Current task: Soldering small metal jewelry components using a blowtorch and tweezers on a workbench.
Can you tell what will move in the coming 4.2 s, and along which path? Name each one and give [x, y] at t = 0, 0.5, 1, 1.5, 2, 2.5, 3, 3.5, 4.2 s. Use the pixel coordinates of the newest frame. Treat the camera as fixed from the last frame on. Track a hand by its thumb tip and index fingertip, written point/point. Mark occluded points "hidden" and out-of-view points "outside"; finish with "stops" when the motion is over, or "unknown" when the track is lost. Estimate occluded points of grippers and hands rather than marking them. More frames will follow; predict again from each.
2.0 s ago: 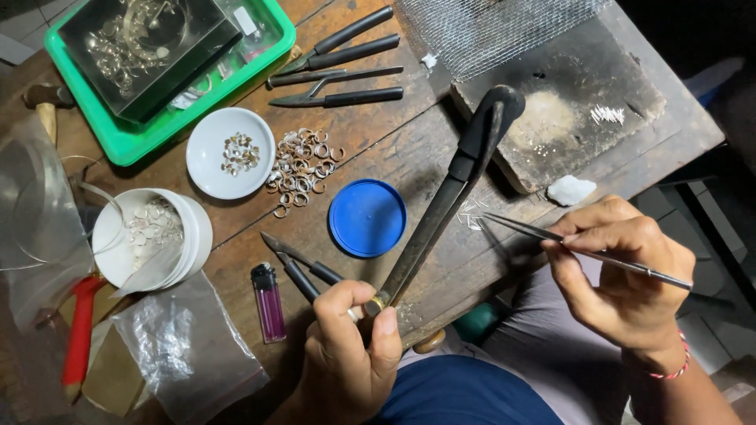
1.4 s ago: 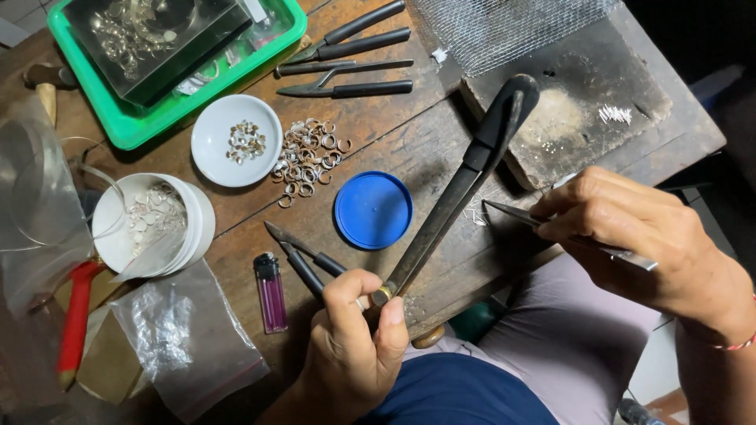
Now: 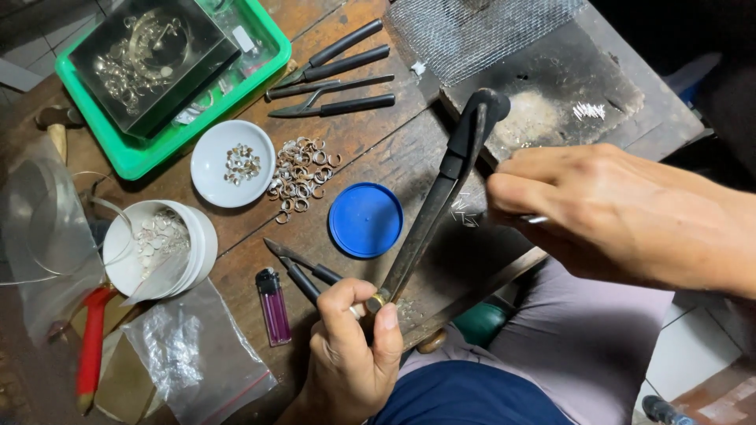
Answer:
long steel tweezers: [520, 217] [648, 162] [634, 162] [641, 161] [631, 162] [641, 163] [677, 169] [668, 178] [665, 163]
left hand: [387, 313]/[365, 286] [390, 309]/[374, 288] [393, 306]/[379, 293] [388, 309]/[374, 293] [389, 306]/[377, 294] [391, 306]/[375, 292] [382, 308]/[366, 294] [385, 306]/[370, 293] [370, 318]/[357, 302]
right hand: [529, 220]/[535, 223] [625, 151]/[661, 164] [604, 153]/[642, 162] [613, 150]/[652, 161] [612, 151]/[650, 166] [614, 152]/[652, 163] [654, 166]/[689, 169] [646, 175]/[681, 181] [639, 157]/[675, 167]

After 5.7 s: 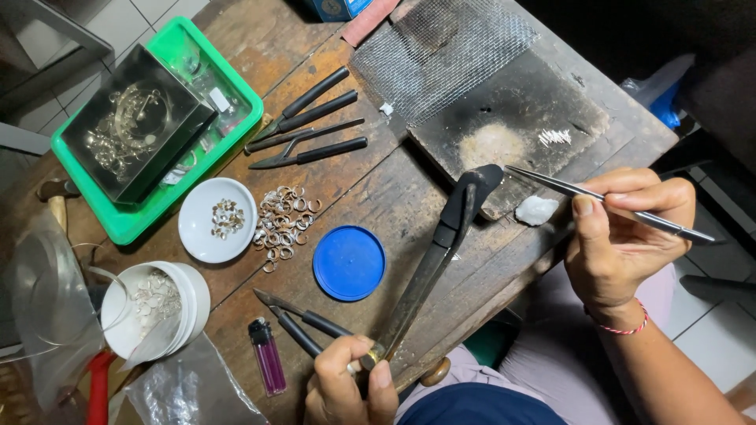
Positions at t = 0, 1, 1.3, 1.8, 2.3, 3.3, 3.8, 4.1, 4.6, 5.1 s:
black blowtorch with brass valve: [433, 260] [437, 257] [437, 256] [436, 255] [435, 254] [413, 248] [422, 250] [420, 247] [397, 233] [419, 242]
long steel tweezers: [612, 203] [614, 204] [615, 205] [616, 204] [617, 203] [668, 149] [574, 269] [563, 255] [482, 283] [645, 170]
left hand: [379, 363]/[363, 345] [387, 356]/[371, 338] [385, 357]/[370, 338] [386, 355]/[371, 337] [385, 355]/[368, 339] [370, 359]/[351, 342] [376, 366]/[356, 341] [376, 364]/[357, 338] [371, 353]/[347, 331] [381, 351]/[362, 334]
right hand: [586, 194]/[622, 205] [592, 192]/[628, 206] [591, 194]/[629, 206] [592, 192]/[628, 206] [592, 190]/[627, 204] [634, 136]/[694, 141] [541, 268]/[586, 264] [537, 261]/[554, 257] [477, 273]/[498, 288] [623, 160]/[669, 167]

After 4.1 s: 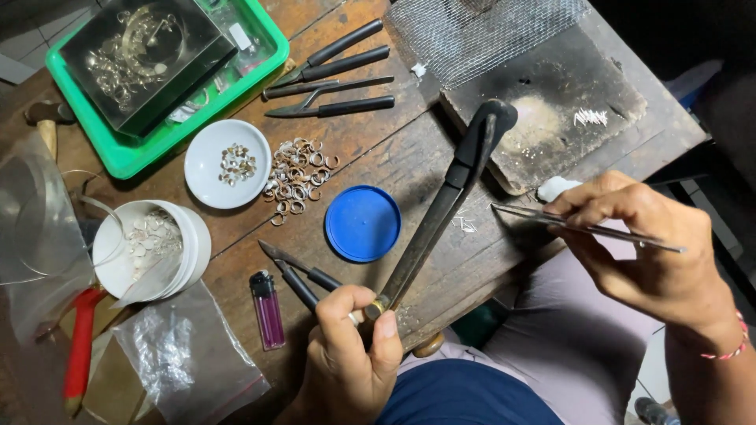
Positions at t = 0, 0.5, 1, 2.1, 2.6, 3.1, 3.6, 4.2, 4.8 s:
black blowtorch with brass valve: [441, 208] [419, 192] [436, 206] [445, 213] [424, 205] [448, 216] [452, 218] [439, 215] [418, 212]
long steel tweezers: [588, 228] [507, 246] [682, 151] [655, 158] [644, 188] [637, 189] [638, 188] [684, 193] [686, 189]
right hand: [559, 233]/[580, 229] [504, 234]/[522, 252] [661, 138]/[707, 149] [626, 147]/[674, 155] [626, 178]/[655, 192] [621, 178]/[650, 192] [619, 177]/[652, 192] [664, 190]/[698, 193] [664, 185]/[700, 189]

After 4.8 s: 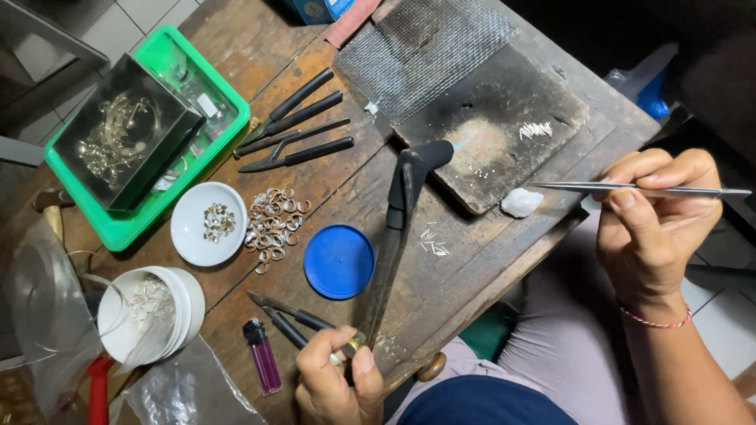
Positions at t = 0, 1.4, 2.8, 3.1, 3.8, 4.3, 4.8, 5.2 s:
black blowtorch with brass valve: [391, 244] [417, 258] [420, 258] [418, 256] [420, 256] [412, 255] [420, 245] [421, 246]
long steel tweezers: [640, 189] [599, 193] [599, 192] [598, 192] [598, 192] [600, 189] stops
left hand: [361, 352]/[344, 336] [365, 367]/[348, 348] [370, 367]/[351, 346] [368, 366]/[355, 348] [368, 367]/[348, 349] [366, 365]/[346, 348] [377, 355]/[358, 336] [378, 355]/[360, 334]
right hand: [618, 188]/[653, 187] [575, 183]/[611, 195] [573, 183]/[609, 192] [571, 183]/[607, 192] [570, 184]/[608, 192] [573, 178]/[611, 188] stops

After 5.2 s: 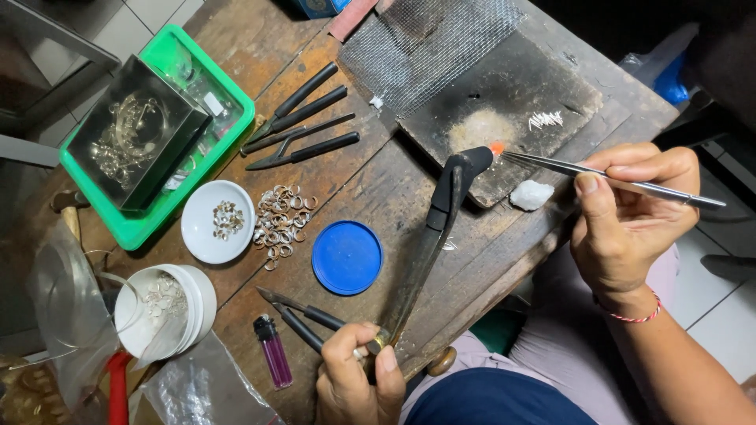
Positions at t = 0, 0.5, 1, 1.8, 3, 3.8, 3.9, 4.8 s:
black blowtorch with brass valve: [428, 242] [429, 242] [427, 242] [429, 241] [404, 239] [418, 240] [419, 242] [414, 245]
long steel tweezers: [614, 178] [613, 178] [613, 177] [610, 175] [659, 141] [552, 257] [548, 259] [544, 247]
left hand: [385, 351]/[368, 330] [386, 350]/[368, 332] [385, 352]/[369, 332] [387, 351]/[369, 331] [370, 355]/[351, 335] [379, 361]/[358, 331] stops
right hand: [585, 168]/[626, 178] [585, 169]/[623, 177] [586, 168]/[623, 177] [582, 168]/[622, 174] [612, 124]/[673, 129] [519, 258]/[550, 253] [517, 260]/[549, 257] [513, 240]/[547, 244]

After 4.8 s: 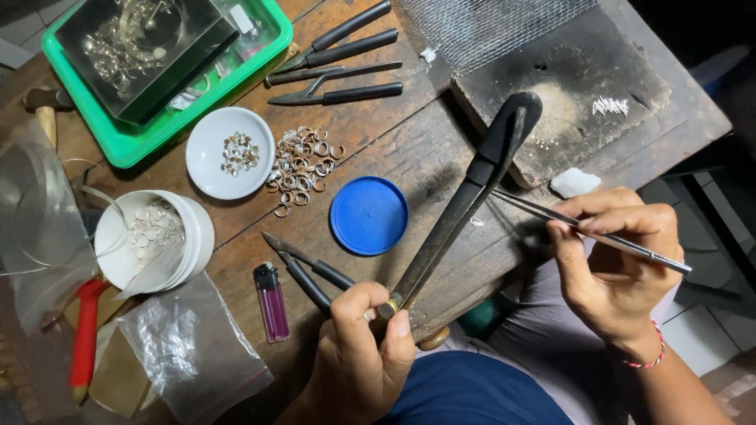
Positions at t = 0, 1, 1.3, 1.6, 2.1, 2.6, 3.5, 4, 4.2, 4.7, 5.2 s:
black blowtorch with brass valve: [458, 208] [442, 198] [444, 202] [442, 203] [446, 207] [449, 207] [423, 205] [409, 218] [418, 215] [453, 220] [454, 219]
long steel tweezers: [592, 231] [556, 257] [702, 165] [678, 160] [672, 156] [671, 156] [712, 187] [701, 183] [718, 180] [682, 173] [682, 172]
left hand: [399, 320]/[383, 292] [395, 317]/[371, 291] [391, 314]/[371, 293] [391, 316]/[371, 294] [391, 308]/[376, 292] [395, 308]/[377, 293] [383, 313]/[357, 293] [360, 324]/[341, 309] [365, 321]/[348, 301] [388, 326]/[371, 306] [390, 322]/[373, 300]
right hand: [557, 221]/[597, 229] [564, 260]/[542, 259] [673, 150]/[717, 169] [652, 150]/[693, 164] [642, 148]/[684, 159] [640, 147]/[682, 160] [681, 180]/[721, 188] [668, 177]/[709, 185] [690, 175]/[728, 181] [657, 160]/[697, 176] [656, 157]/[693, 172]

